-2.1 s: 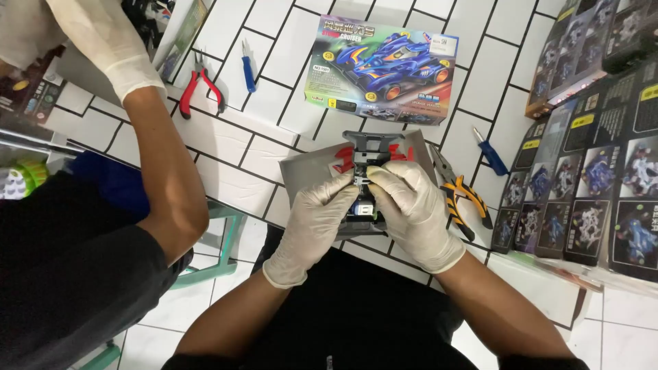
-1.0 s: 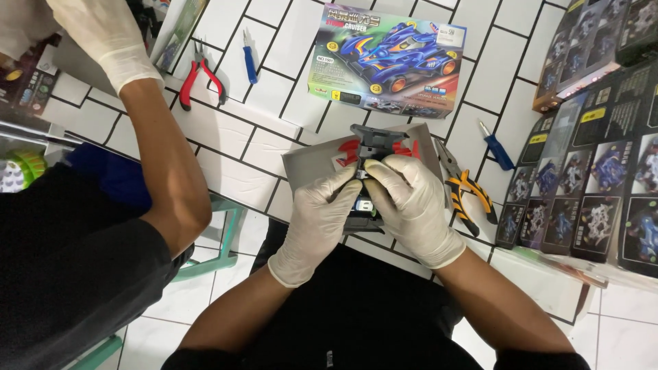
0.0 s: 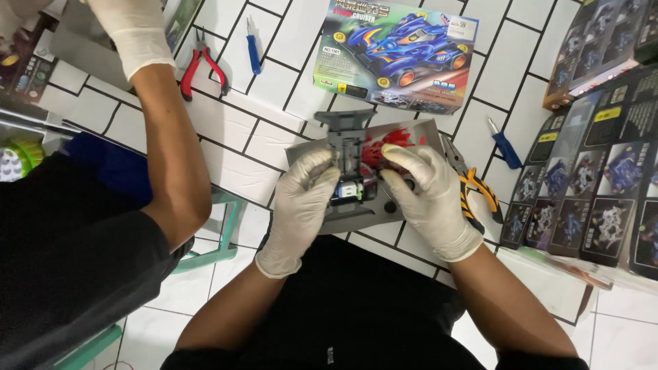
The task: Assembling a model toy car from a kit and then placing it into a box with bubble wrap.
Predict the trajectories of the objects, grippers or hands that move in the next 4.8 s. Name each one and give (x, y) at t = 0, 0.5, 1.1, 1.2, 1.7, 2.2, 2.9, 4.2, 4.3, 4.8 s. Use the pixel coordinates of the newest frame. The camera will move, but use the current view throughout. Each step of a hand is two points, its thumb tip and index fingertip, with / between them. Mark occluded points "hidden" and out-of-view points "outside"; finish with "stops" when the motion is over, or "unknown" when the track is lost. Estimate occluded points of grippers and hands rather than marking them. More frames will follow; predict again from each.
dark gray toy car chassis with motor: (347, 168) (364, 186) (368, 201) (367, 203) (364, 202) (359, 196) (348, 187) (340, 184) (346, 189) (350, 198)
small black wheel: (370, 191) hidden hidden hidden hidden hidden (365, 218) (360, 212) (365, 216) (366, 228)
small green gear: (361, 191) hidden hidden hidden hidden hidden (358, 215) (351, 212) (357, 216) (359, 226)
left hand: (341, 166)/(343, 147) (369, 191)/(359, 162) (368, 185)/(373, 164) (368, 188)/(371, 170) (364, 171)/(364, 171) (362, 169)/(363, 164) (348, 163)/(352, 149) (340, 167)/(345, 148) (343, 169)/(348, 155) (345, 174)/(359, 169)
right hand: (384, 166)/(386, 148) (380, 167)/(377, 155) (380, 176)/(376, 165) (378, 177)/(373, 166) (371, 175)/(370, 167) (370, 172)/(367, 161) (391, 159)/(375, 155) (378, 160)/(379, 148) (364, 172)/(359, 162) (360, 182)/(356, 182)

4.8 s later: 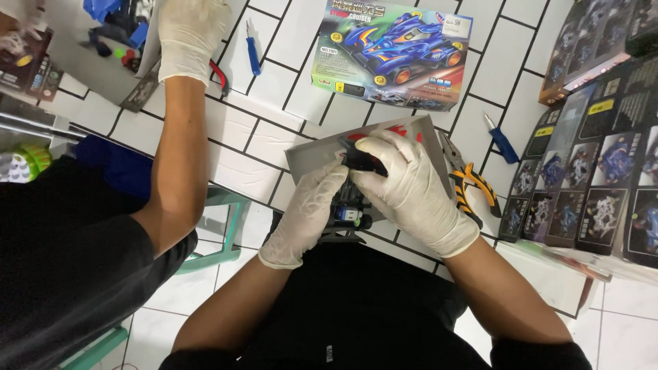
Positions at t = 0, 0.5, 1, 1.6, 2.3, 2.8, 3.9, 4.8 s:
dark gray toy car chassis with motor: (350, 192) (330, 179) (351, 188) (352, 188) (325, 149) (344, 140) (338, 137) (368, 196)
small black wheel: (366, 221) (346, 209) (364, 219) (365, 219) (353, 175) (375, 168) (358, 175) (365, 157)
small green gear: (359, 219) (339, 208) hidden hidden (342, 174) (365, 170) hidden (374, 164)
left hand: (345, 169)/(358, 164) (326, 153)/(326, 146) (357, 167)/(364, 167) (354, 166)/(363, 168) (313, 120)/(331, 117) (314, 138)/(322, 129) (345, 151)/(347, 132) (372, 150)/(380, 134)
right hand: (359, 176)/(355, 176) (387, 162)/(384, 164) (366, 165)/(366, 164) (372, 162)/(371, 168) (381, 157)/(376, 152) (368, 181)/(365, 167) (388, 180)/(386, 140) (403, 181)/(395, 159)

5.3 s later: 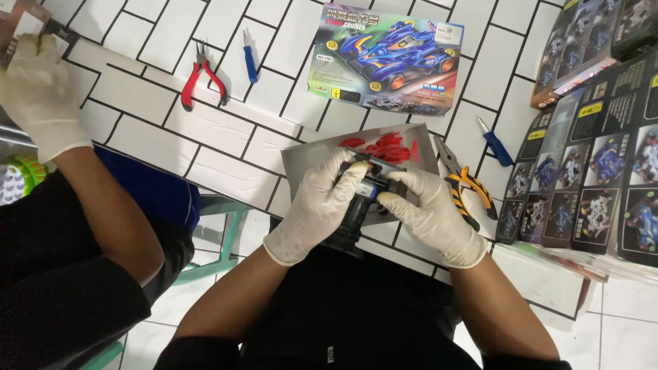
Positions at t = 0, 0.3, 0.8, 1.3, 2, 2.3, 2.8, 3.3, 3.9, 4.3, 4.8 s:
dark gray toy car chassis with motor: (359, 206) (362, 204) (371, 201) (369, 201) (340, 184) (335, 173) (341, 168) stops
small black wheel: (395, 188) (396, 185) (405, 181) (406, 182) (406, 182) (421, 159) (414, 163) (420, 170) (414, 168) (416, 170) (403, 151)
left hand: (367, 169)/(371, 166) (366, 163)/(369, 167) (375, 160)/(372, 165) (378, 161)/(374, 165) (352, 144)/(351, 154) (365, 151)/(359, 142) (358, 157)/(341, 123) (415, 160)/(429, 165) (410, 168)/(426, 163) (406, 166)/(421, 169) (410, 160)/(406, 139)
right hand: (367, 202)/(375, 179) (382, 185)/(373, 183) (388, 181)/(387, 193) (402, 188)/(399, 189) (392, 194)/(404, 172) (398, 167)/(405, 143) (411, 169)/(415, 153) (418, 176)/(426, 165) (419, 172)/(419, 161) (419, 170)/(421, 165) (428, 167)/(425, 154)

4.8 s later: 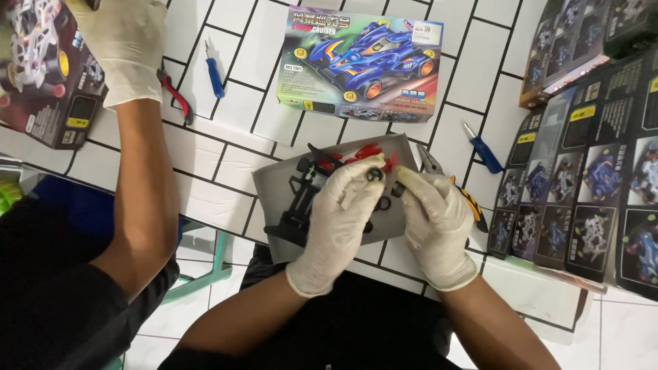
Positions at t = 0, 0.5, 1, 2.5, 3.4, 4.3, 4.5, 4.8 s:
dark gray toy car chassis with motor: (303, 201) (303, 201) (308, 201) (385, 189) (385, 209) (359, 139) (355, 143) (362, 144)
small black wheel: (375, 175) (378, 206) stops
metal axle with black wheel: hidden hidden (296, 170) (329, 188) (349, 197) (374, 211) (376, 208) (382, 211)
small green gear: hidden hidden hidden (353, 171) (350, 210) (344, 187) (342, 190) (349, 191)
left hand: (383, 184)/(379, 159) (373, 204)/(372, 176) (297, 172)/(285, 159) (345, 193)/(335, 177) (356, 194)/(360, 188) (337, 169)/(334, 162) (336, 172)/(334, 168) (346, 170)/(340, 168)
right hand: (407, 185)/(402, 172) (404, 186)/(392, 171) (405, 183)/(391, 176) (377, 182)/(372, 158) (371, 208)/(358, 172) (366, 202)/(360, 196) (359, 204)/(353, 214) (374, 209)/(365, 210)

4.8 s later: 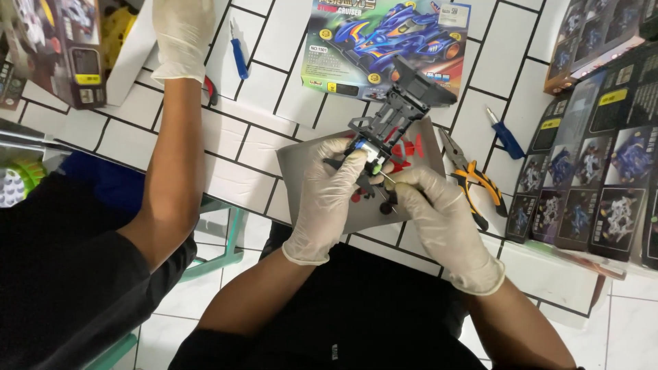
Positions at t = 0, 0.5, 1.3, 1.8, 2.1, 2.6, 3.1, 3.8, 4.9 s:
dark gray toy car chassis with motor: (391, 122) (377, 111) (393, 148) (349, 148) (337, 172) (345, 185) (344, 176) stops
metal axle with black wheel: (405, 190) (444, 204) (394, 187) (413, 180) (424, 158) (423, 149) (409, 176) (397, 185) (360, 145)
small green gear: (376, 168) (360, 158) (359, 189) (358, 208) stops
left hand: (373, 147)/(366, 147) (360, 135)/(349, 131) (364, 164)/(360, 153) (322, 149)/(318, 133) (316, 159)/(316, 146) (327, 166)/(330, 150) (386, 188)/(383, 172) (409, 196)/(414, 153) (372, 146)/(372, 130)
right hand: (398, 188)/(389, 189) (426, 200)/(424, 192) (379, 180)/(373, 177) (397, 180)/(386, 163) (417, 166)/(403, 145) (415, 157)/(408, 134) (407, 182)/(393, 165) (400, 177)/(388, 166) (407, 174)/(399, 165)

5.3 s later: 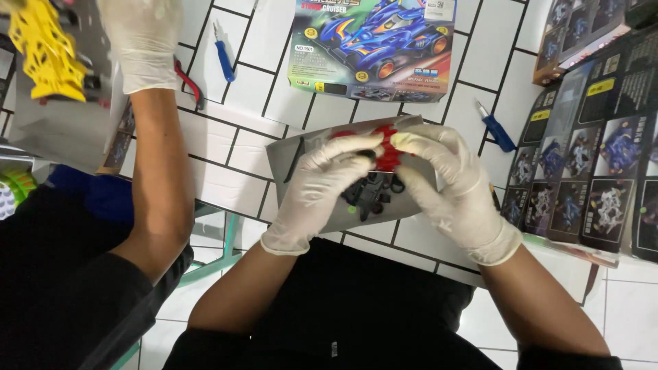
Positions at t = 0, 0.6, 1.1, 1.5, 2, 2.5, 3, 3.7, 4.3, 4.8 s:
dark gray toy car chassis with motor: (357, 190) (357, 190) (357, 190) (357, 190) (357, 190) (357, 190) (357, 190) (333, 189) (328, 196) (337, 191)
metal axle with black wheel: (366, 155) (392, 174) (396, 177) (392, 177) (389, 169) (389, 157) (362, 153) hidden hidden hidden
left hand: (374, 160)/(378, 137) (403, 180)/(401, 153) (395, 173)/(406, 156) (388, 181)/(401, 160) (383, 169)/(401, 152) (391, 160)/(399, 153) (363, 160)/(366, 139) (309, 162)/(316, 139) (309, 173)/(319, 144) (310, 157)/(319, 133)
right hand: (395, 167)/(396, 141) (396, 177)/(404, 157) (389, 179)/(398, 165) (400, 180)/(403, 172) (392, 166)/(394, 157) (395, 163)/(396, 153) (403, 158)/(398, 148) (364, 206)/(368, 175) (365, 215)/(364, 174) (374, 208)/(369, 165)

